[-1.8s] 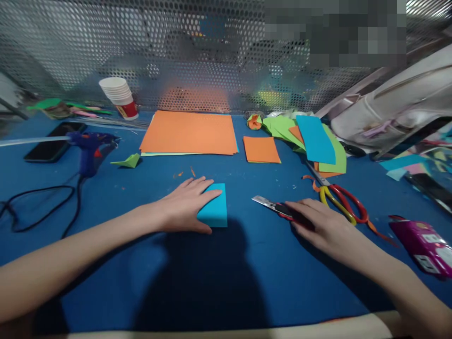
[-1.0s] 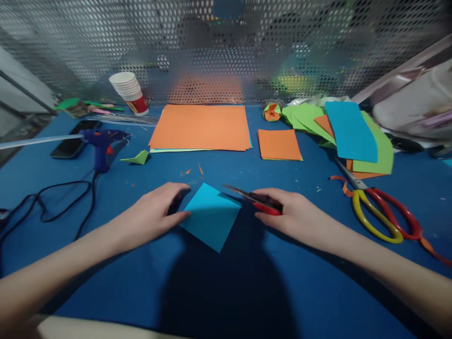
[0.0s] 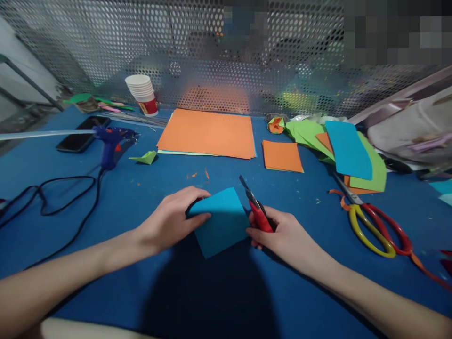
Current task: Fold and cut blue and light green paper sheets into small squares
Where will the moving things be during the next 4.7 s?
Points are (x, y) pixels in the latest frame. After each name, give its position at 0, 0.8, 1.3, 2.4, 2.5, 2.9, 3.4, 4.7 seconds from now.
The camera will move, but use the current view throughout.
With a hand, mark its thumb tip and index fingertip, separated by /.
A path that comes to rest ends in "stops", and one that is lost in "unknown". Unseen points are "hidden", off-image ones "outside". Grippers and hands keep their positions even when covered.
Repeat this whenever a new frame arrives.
folded blue paper: (220, 221) (228, 224) (232, 219) (235, 222) (236, 222) (236, 223) (244, 268) (242, 271)
red and black utility knife: (258, 212) (263, 215) (284, 207) (291, 207) (293, 208) (301, 218) (325, 229) (259, 212)
left hand: (208, 211)/(211, 201) (211, 239)/(227, 244) (215, 225)/(208, 234) (217, 221)/(206, 232) (216, 214)/(205, 231) (218, 239)/(217, 198) (222, 278)/(244, 280) (226, 289)/(247, 279)
right hand: (246, 230)/(250, 227) (258, 237)/(249, 229) (259, 222)/(265, 218) (264, 222)/(271, 219) (264, 222)/(273, 222) (271, 232)/(275, 227) (292, 234)/(286, 219) (250, 223)/(241, 220)

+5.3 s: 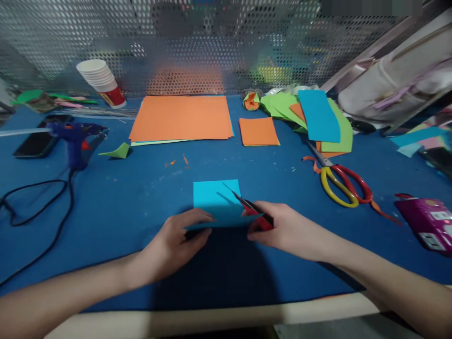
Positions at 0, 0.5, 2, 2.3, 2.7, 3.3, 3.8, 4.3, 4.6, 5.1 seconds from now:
folded blue paper: (219, 207) (211, 205) (214, 196) (212, 197) (213, 196) (215, 197) (215, 197) (220, 198) (222, 197) (218, 197)
red and black utility knife: (256, 213) (249, 199) (255, 187) (254, 187) (253, 187) (257, 180) (257, 181) (267, 204) (265, 209) (263, 211)
left hand: (209, 228)/(216, 226) (204, 222)/(205, 212) (197, 206)/(185, 222) (196, 206)/(182, 219) (200, 187)/(196, 179) (206, 183)/(203, 186) (206, 185)/(201, 189) (205, 198)/(202, 199) (206, 192)/(200, 194) (205, 178)/(206, 160)
right hand: (252, 233)/(245, 225) (238, 221)/(236, 214) (234, 203)/(240, 196) (234, 205)/(238, 195) (234, 206)/(238, 195) (237, 197)/(241, 188) (237, 197)/(240, 188) (279, 207)/(261, 195) (280, 208)/(260, 200) (282, 214)/(257, 204)

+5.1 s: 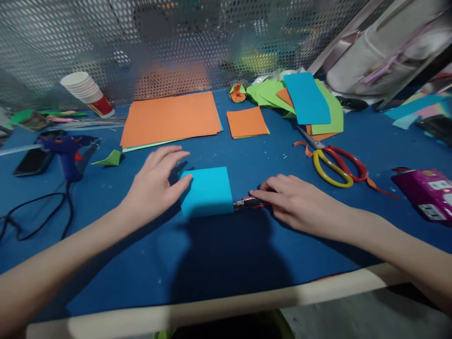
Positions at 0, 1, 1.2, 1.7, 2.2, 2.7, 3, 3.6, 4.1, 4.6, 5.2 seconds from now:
red and black utility knife: (256, 202) (257, 205) (260, 206) (264, 211) (265, 212) (266, 214) (266, 216) (260, 218) (256, 220) (256, 225) (253, 234)
left hand: (191, 175)/(192, 158) (211, 206)/(228, 201) stops
right hand: (273, 202)/(249, 195) (273, 207)/(254, 199) (277, 210)/(257, 201) (284, 219)/(259, 208) (286, 221)/(259, 209) (284, 223)/(259, 211) (283, 225)/(258, 212) (278, 229)/(256, 215) (276, 234)/(255, 217) (274, 241)/(255, 224) (273, 254)/(253, 235)

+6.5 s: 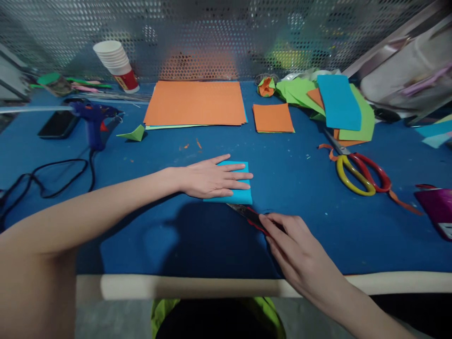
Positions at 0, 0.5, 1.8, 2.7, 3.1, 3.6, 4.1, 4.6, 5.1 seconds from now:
folded blue paper: (228, 184) (226, 185) (223, 185) (226, 186) (230, 184) (228, 182) (225, 138) hidden (286, 92)
red and black utility knife: (257, 220) (253, 220) (239, 217) (300, 198) (301, 201) stops
left hand: (231, 197)/(251, 191) (232, 197)/(251, 191) (232, 197)/(251, 194) (231, 202)/(235, 191) (212, 183)/(217, 169) (211, 183)/(216, 160) (209, 162)/(213, 158) (216, 158)/(213, 164) (203, 152)/(203, 154)
right hand: (274, 238)/(256, 218) (266, 236)/(249, 218) (250, 232)/(235, 215) (318, 201)/(303, 190) (242, 176)/(236, 156) (246, 180)/(243, 176) (237, 164)/(235, 146) (250, 129)/(256, 134) (277, 104)/(276, 104)

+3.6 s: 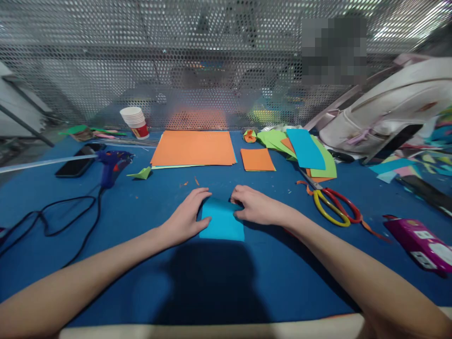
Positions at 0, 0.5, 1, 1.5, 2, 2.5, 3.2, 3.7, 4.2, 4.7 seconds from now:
folded blue paper: (222, 218) (219, 192) (232, 166) (261, 151) (258, 152) (242, 157) stops
left hand: (209, 217)/(213, 196) (207, 200)/(210, 195) (213, 196)/(211, 200) (203, 190)/(202, 191) (193, 183)/(195, 183) (183, 168)/(183, 158) (179, 162)/(181, 161) (181, 163)/(179, 162) (178, 155)/(177, 158) (179, 156)/(177, 159)
right hand: (239, 214)/(236, 210) (230, 201)/(228, 187) (239, 172)/(244, 176) (260, 150)/(260, 150) (267, 157)/(265, 158) (247, 153)/(245, 150) (227, 153)/(227, 156) (226, 154)/(230, 159) (220, 152)/(217, 150) (218, 163)/(218, 163)

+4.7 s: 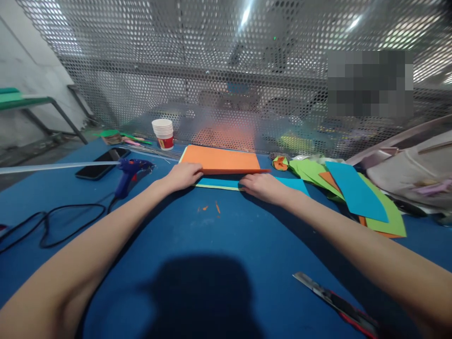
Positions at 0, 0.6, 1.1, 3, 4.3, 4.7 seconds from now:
stack of large sheets with orange top: (222, 162) (219, 161) (227, 149) (232, 149) (234, 151) (227, 162)
light green paper sheet: hidden (228, 184) (220, 175) (210, 287) (210, 280) (210, 280)
left hand: (202, 173)/(198, 175) (204, 178)/(202, 176) (196, 161)/(196, 162) (194, 158)/(195, 158) (193, 159)/(194, 158) (205, 171)/(203, 167)
right hand: (244, 187)/(243, 188) (247, 173)/(247, 176) (248, 190)/(247, 191) (272, 259)/(268, 251) (259, 159)/(258, 165) (257, 156)/(258, 161)

